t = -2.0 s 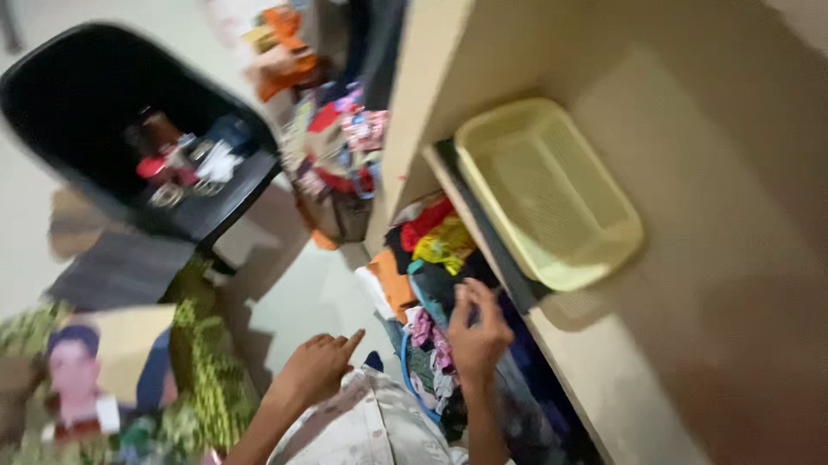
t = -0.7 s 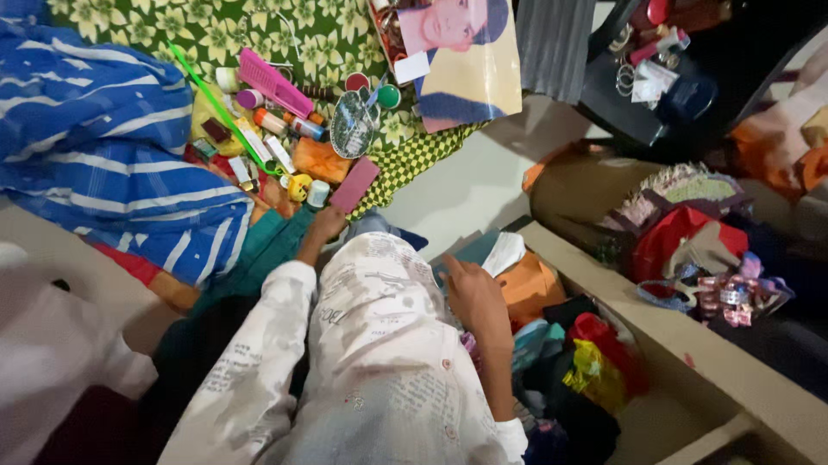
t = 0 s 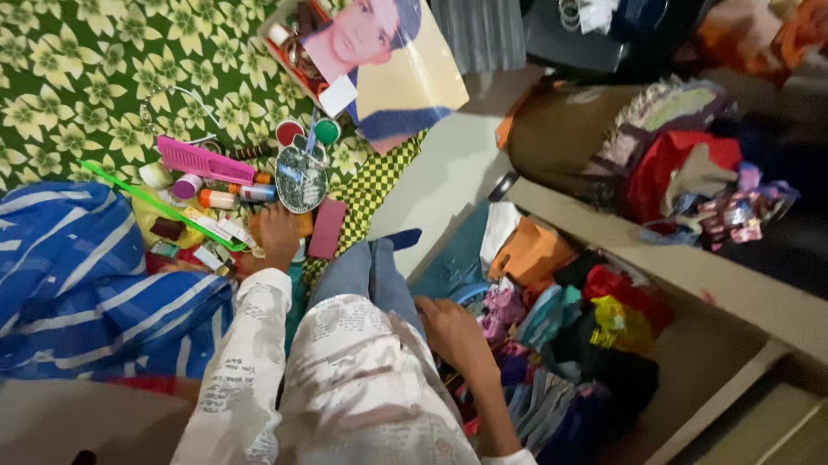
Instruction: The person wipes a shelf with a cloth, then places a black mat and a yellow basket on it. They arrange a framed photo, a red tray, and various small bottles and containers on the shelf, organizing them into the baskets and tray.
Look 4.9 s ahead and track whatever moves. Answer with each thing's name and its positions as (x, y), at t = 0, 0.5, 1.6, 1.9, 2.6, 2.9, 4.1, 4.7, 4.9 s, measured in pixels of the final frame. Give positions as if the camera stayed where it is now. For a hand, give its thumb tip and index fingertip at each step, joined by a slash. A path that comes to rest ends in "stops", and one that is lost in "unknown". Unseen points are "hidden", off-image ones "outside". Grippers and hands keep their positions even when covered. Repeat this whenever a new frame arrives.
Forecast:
orange plastic bag: (298, 223) (287, 232) (525, 288) (541, 309) (297, 247) (296, 233) (296, 233) hidden hidden
portrait photo with white back: (386, 65) (386, 65) (386, 65) (386, 65) (386, 65) (386, 65) (568, 201) outside outside
left hand: (290, 226)/(287, 207) (290, 236)/(277, 210) (529, 307)/(530, 271) (546, 312)/(544, 286) (283, 255)/(291, 240) (301, 237)/(304, 230) (538, 217)/(548, 216) outside outside
right hand: (423, 318)/(419, 301) (440, 313)/(438, 296) (539, 352)/(574, 323) (561, 374)/(588, 346) (500, 350)/(502, 322) (470, 296)/(468, 279) (642, 339)/(649, 326) outside outside

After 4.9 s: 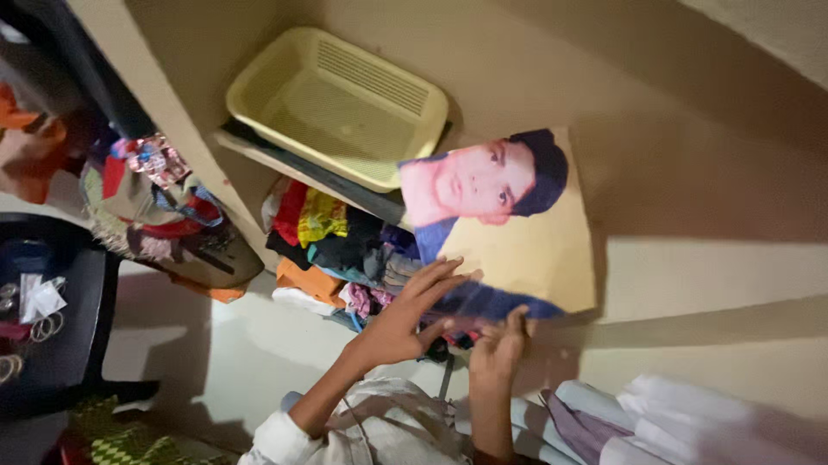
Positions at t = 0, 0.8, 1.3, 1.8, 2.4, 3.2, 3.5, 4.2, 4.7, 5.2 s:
portrait photo with white back: (498, 230) (477, 209) (500, 211) (475, 178) (476, 198) (497, 218) (478, 201) (478, 202) (470, 204) (473, 208)
left hand: (447, 328)/(464, 278) (403, 257)/(429, 227) (416, 251)/(436, 226) (449, 308)/(455, 299) (427, 250)/(436, 214) (431, 269)/(459, 241) (419, 258)/(440, 231) (396, 239)/(413, 205) (371, 205)/(381, 184) (372, 204)/(377, 187)
right hand: (520, 311)/(524, 311) (472, 259)/(471, 260) (501, 243)/(497, 258) (468, 246)/(463, 230) (459, 253)/(456, 230) (493, 277)/(479, 250) (483, 260)/(466, 237) (452, 229)/(458, 195) (436, 188)/(437, 162) (436, 161)/(439, 133)

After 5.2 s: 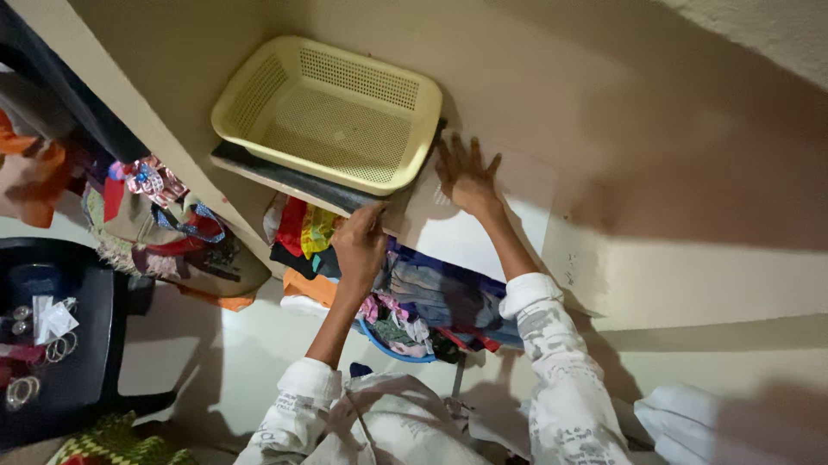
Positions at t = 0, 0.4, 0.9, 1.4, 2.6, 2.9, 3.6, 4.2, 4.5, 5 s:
left hand: (374, 220)/(378, 203) (373, 219)/(374, 201) (384, 237)/(398, 218) (381, 244)/(399, 225) (269, 433)/(259, 405) outside outside outside outside outside
right hand: (439, 168)/(441, 139) (435, 180)/(445, 148) (464, 184)/(473, 155) (468, 200)/(471, 172) (367, 234)/(354, 208) (224, 456)/(205, 454) outside outside outside outside

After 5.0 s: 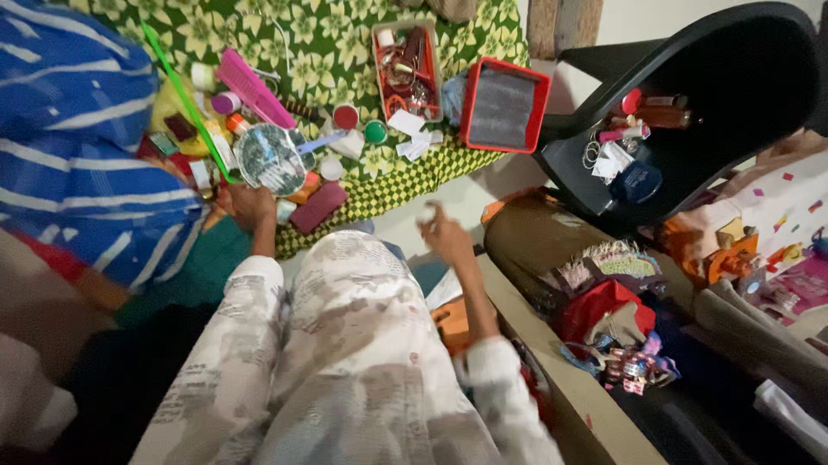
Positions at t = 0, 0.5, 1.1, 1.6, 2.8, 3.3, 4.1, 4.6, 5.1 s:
red tray with black lining: (505, 106) (508, 105) (538, 115) (551, 315) outside outside outside outside hidden
left hand: (256, 181)/(247, 180) (303, 206)/(303, 200) (453, 143)/(457, 102) (534, 278)/(582, 253) outside outside outside outside (350, 292)/(347, 281)
right hand: (422, 220)/(431, 200) (455, 128)/(468, 128) (501, 206)/(507, 189) (518, 395)/(539, 398) outside outside outside outside outside/(455, 453)

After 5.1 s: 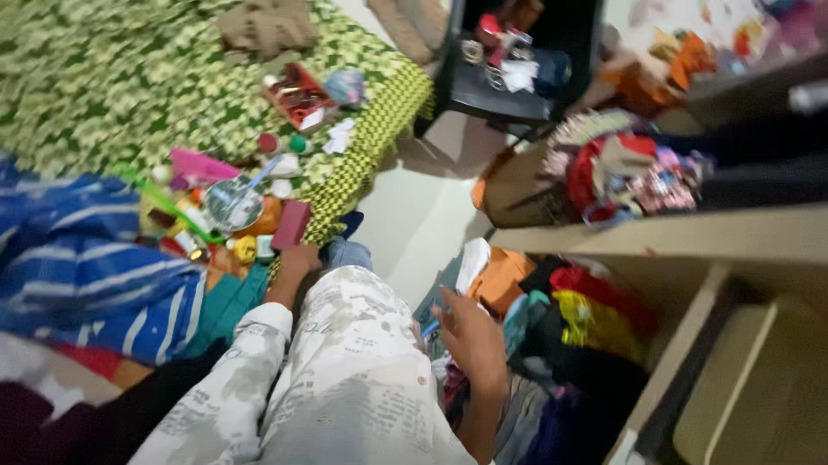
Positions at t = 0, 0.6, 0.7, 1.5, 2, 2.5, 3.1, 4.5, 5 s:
dark bottle with black cap and white label: (514, 5) (514, 5) (514, 5) (514, 5) (514, 5) (514, 5) outside (607, 246) outside
amber bottle with dark red cap: (524, 15) (524, 15) (524, 15) (524, 15) (524, 15) (529, 14) outside (497, 356) outside
left hand: (322, 258)/(318, 253) (311, 300)/(312, 302) (308, 269)/(310, 270) (366, 138)/(363, 132) (482, 58)/(483, 54) (515, 2)/outside outside (609, 249)/(643, 261) outside
right hand: (438, 313)/(447, 292) (417, 268)/(425, 246) (415, 250)/(423, 229) (487, 151)/(495, 138) (542, 42)/(550, 44) (533, 7)/outside outside (542, 337)/(537, 380) outside

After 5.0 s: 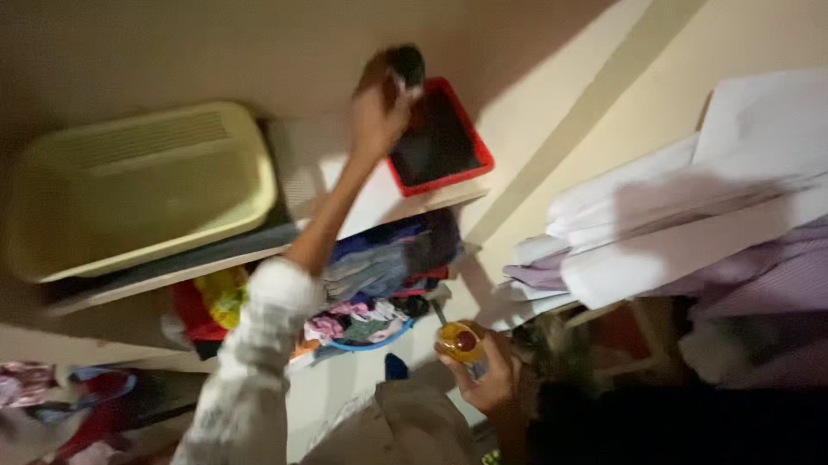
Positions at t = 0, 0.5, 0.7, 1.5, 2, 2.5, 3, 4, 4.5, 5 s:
dark bottle with black cap and white label: (402, 75) (434, 49) (433, 47) (427, 52) (429, 54) (367, 60) (360, 72) (370, 70) (368, 69) (359, 70)
amber bottle with dark red cap: (462, 345) (497, 308) (498, 301) (490, 286) (487, 287) (494, 288) (486, 264) (406, 70) (399, 73) (392, 70)
left hand: (411, 93)/(389, 56) (441, 70)/(429, 39) (442, 85)/(434, 66) (446, 89)/(424, 74) (430, 83)/(419, 64) (382, 89)/(362, 86) (379, 105)/(355, 84) (377, 94)/(364, 74) (372, 108)/(365, 97) (370, 97)/(353, 84)
right hand: (447, 353)/(466, 326) (491, 307)/(516, 288) (493, 303)/(513, 288) (490, 286)/(507, 264) (486, 285)/(502, 270) (492, 289)/(507, 275) (485, 263)/(501, 246) (406, 60)/(414, 25) (398, 94)/(396, 63) (387, 104)/(400, 65)

